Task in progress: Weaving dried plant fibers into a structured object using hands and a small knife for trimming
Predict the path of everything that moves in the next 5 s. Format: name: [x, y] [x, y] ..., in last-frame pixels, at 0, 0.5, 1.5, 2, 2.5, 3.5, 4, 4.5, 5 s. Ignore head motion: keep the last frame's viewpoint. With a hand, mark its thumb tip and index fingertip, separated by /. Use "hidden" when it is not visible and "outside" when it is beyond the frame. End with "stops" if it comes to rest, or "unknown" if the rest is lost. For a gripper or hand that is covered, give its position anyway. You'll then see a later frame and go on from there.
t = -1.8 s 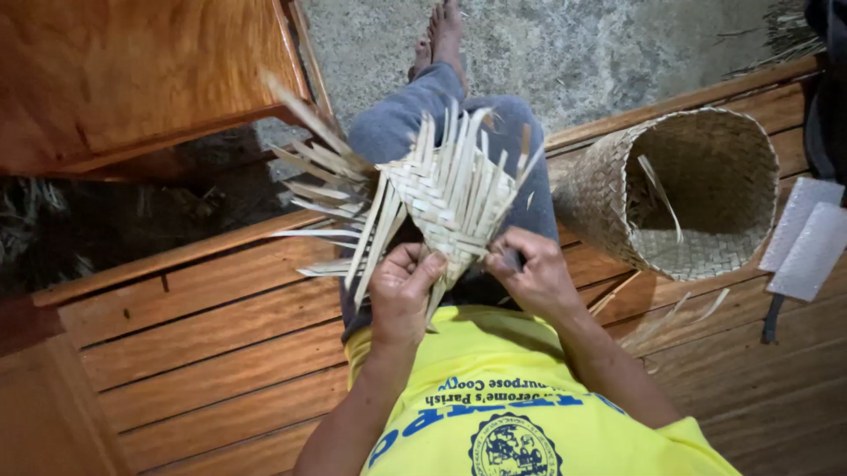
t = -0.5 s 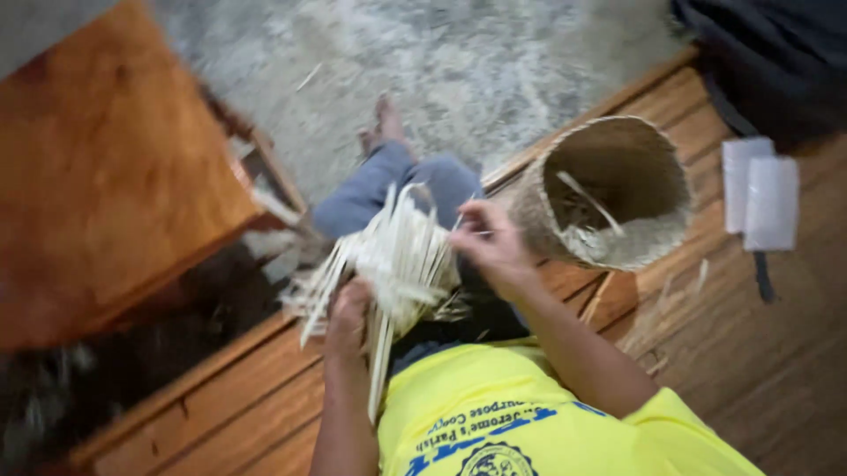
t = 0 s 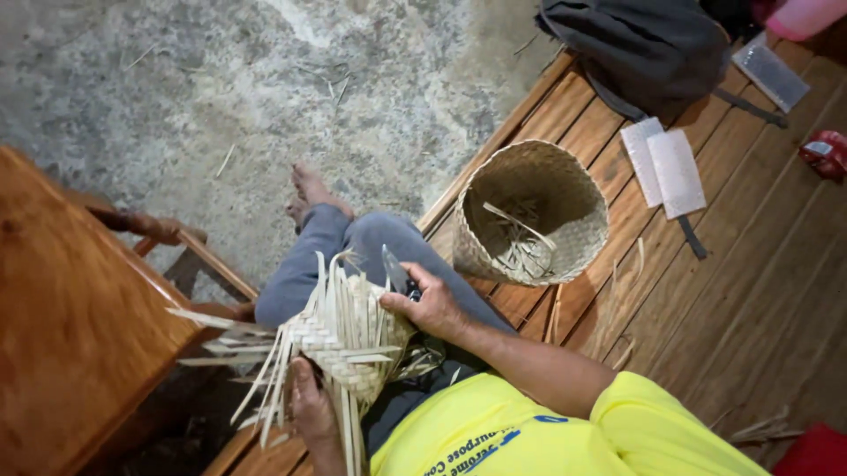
unfinished woven palm-leaf piece: [344, 333] [344, 335] [342, 333] [341, 331] [340, 329] [361, 324] [351, 336] stops
small knife with dark handle: [401, 276] [399, 277] [396, 275] [392, 272] [386, 264] [403, 273] [405, 277] [403, 278] [393, 298]
left hand: [298, 366]/[308, 362] [308, 359]/[311, 341] [302, 361]/[305, 340] [300, 357]/[305, 337] [302, 352]/[300, 330] [338, 362]/[338, 351] [327, 391]/[325, 382] [337, 388]/[330, 375] [329, 382]/[328, 375]
right hand: [386, 302]/[391, 273] [386, 301]/[389, 273] [390, 294]/[386, 277] [393, 284]/[386, 274] [389, 283]/[390, 267] [403, 283]/[393, 267] [402, 285]/[392, 269] [401, 285]/[391, 269] [403, 306]/[388, 284]

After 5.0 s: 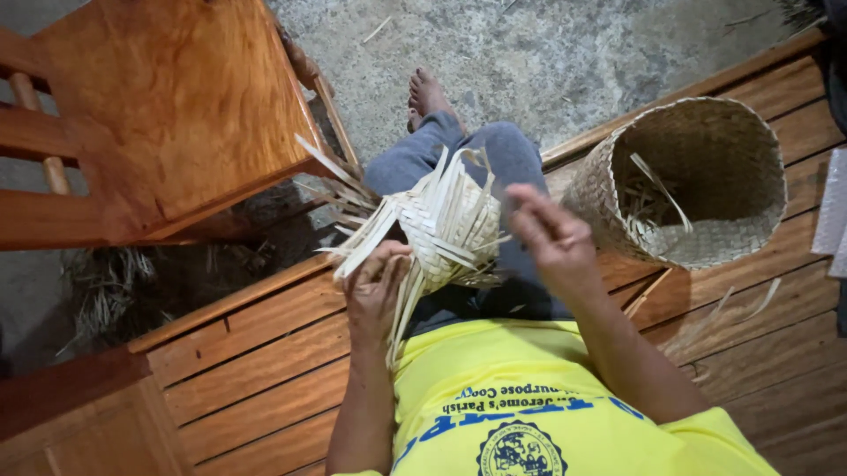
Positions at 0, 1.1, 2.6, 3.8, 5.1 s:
unfinished woven palm-leaf piece: [441, 225] [443, 214] [442, 215] [445, 214] [442, 207]
small knife with dark handle: [510, 212] [480, 241] [494, 235] [496, 234] [457, 252]
left hand: [409, 258]/[411, 251] [398, 282]/[404, 278] [417, 252]/[420, 255] [423, 246]/[429, 242] [438, 247]/[445, 250]
right hand: [515, 223]/[512, 196] [459, 254]/[465, 236] [485, 251]/[493, 244] [497, 256]/[488, 223] [470, 268]/[452, 243]

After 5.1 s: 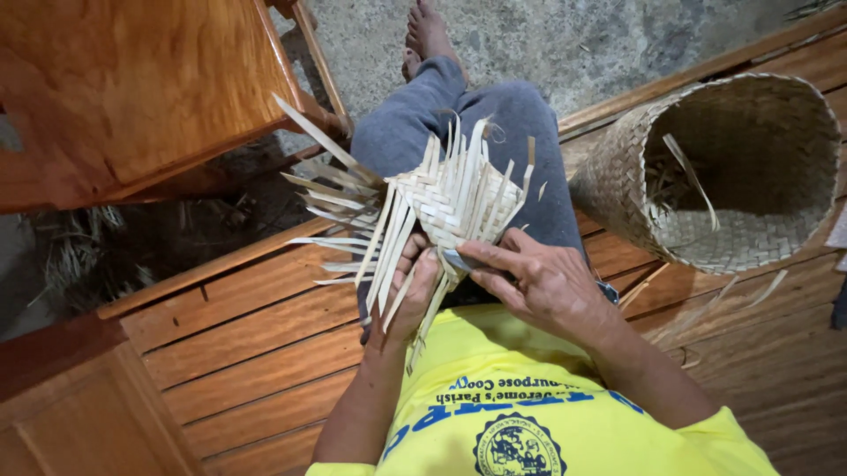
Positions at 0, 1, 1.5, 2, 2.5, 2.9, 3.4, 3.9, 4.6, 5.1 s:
left hand: [443, 250]/[450, 252] [434, 253]/[440, 256] [433, 255]/[437, 257] [426, 256]/[427, 255] [430, 257]/[432, 256] [432, 257]/[431, 255] [424, 259]/[423, 255] [429, 257]/[426, 253] [434, 291]/[419, 285] [420, 277]/[422, 292]

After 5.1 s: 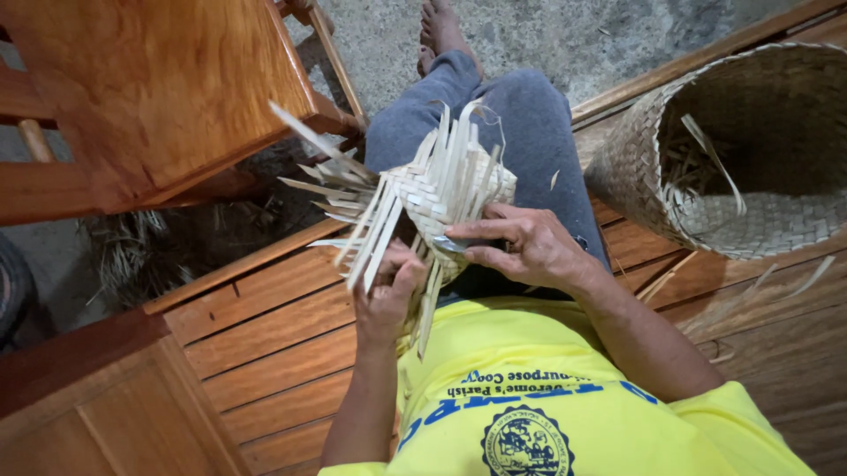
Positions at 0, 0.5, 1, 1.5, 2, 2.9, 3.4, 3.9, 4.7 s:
left hand: [418, 260]/[422, 276] [405, 251]/[400, 252] [405, 248]/[401, 248] [412, 240]/[410, 237] [410, 237]/[412, 238] [414, 235]/[412, 235] [410, 233]/[405, 231] [412, 234]/[408, 231] [437, 225]/[424, 215]

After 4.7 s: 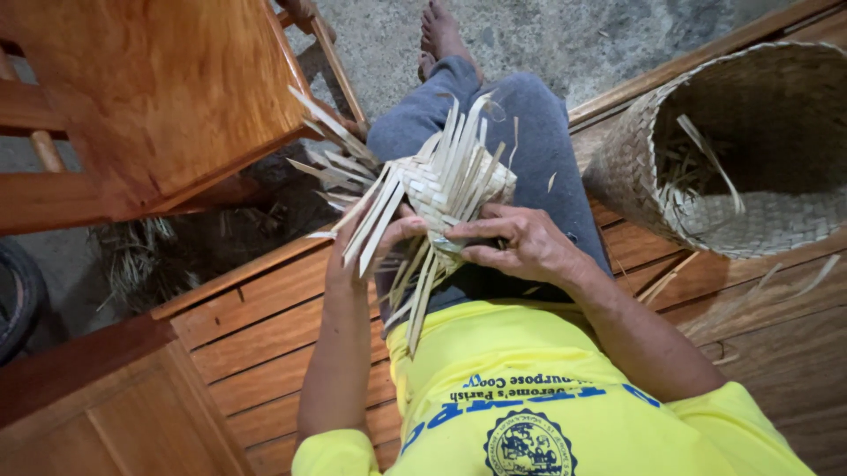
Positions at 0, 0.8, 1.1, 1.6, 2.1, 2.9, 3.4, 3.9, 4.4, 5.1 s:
unfinished woven palm-leaf piece: [445, 186] [429, 200] [431, 201] [439, 195] [440, 194] [443, 191] [442, 190] [439, 191] stops
small knife with dark handle: [454, 245] [447, 268] [473, 276] [514, 311] [492, 342] [466, 242] stops
left hand: [435, 228]/[422, 219] [434, 225]/[421, 240] [421, 228]/[410, 246] [427, 215]/[419, 229] [452, 249]/[441, 230] [430, 227]/[435, 242] [429, 229]/[436, 244] [440, 227]/[445, 238] [444, 222]/[443, 214] [437, 255]/[435, 225]
right hand: [466, 259]/[450, 233] [446, 251]/[427, 244] [476, 250]/[446, 251] [512, 286]/[496, 282] [493, 304]/[470, 307] [480, 250]/[474, 232] [480, 253]/[471, 234] [471, 252]/[467, 232] stops

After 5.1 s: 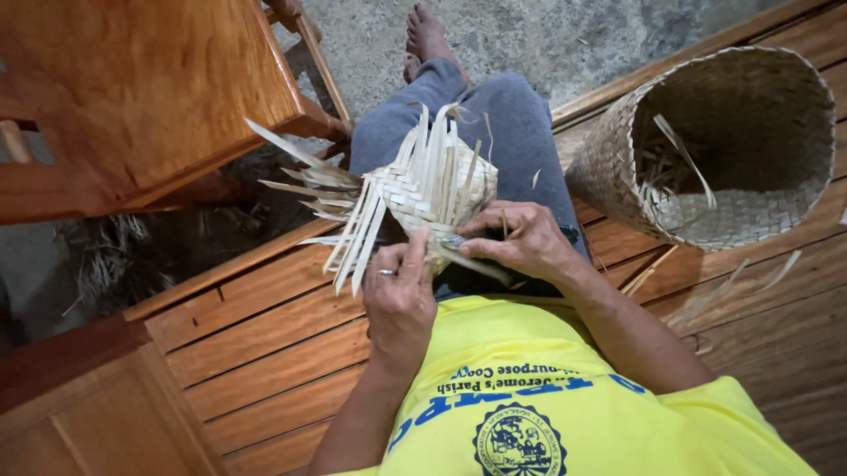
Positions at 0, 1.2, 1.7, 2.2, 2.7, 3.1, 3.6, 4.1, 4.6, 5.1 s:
left hand: [430, 257]/[429, 226] [423, 242]/[424, 241] [421, 246]/[417, 247] [422, 244]/[416, 243] [423, 247]/[418, 247] [421, 246]/[417, 247] [434, 240]/[425, 239] [415, 233]/[405, 240] [409, 235]/[397, 239] [425, 231]/[414, 222]

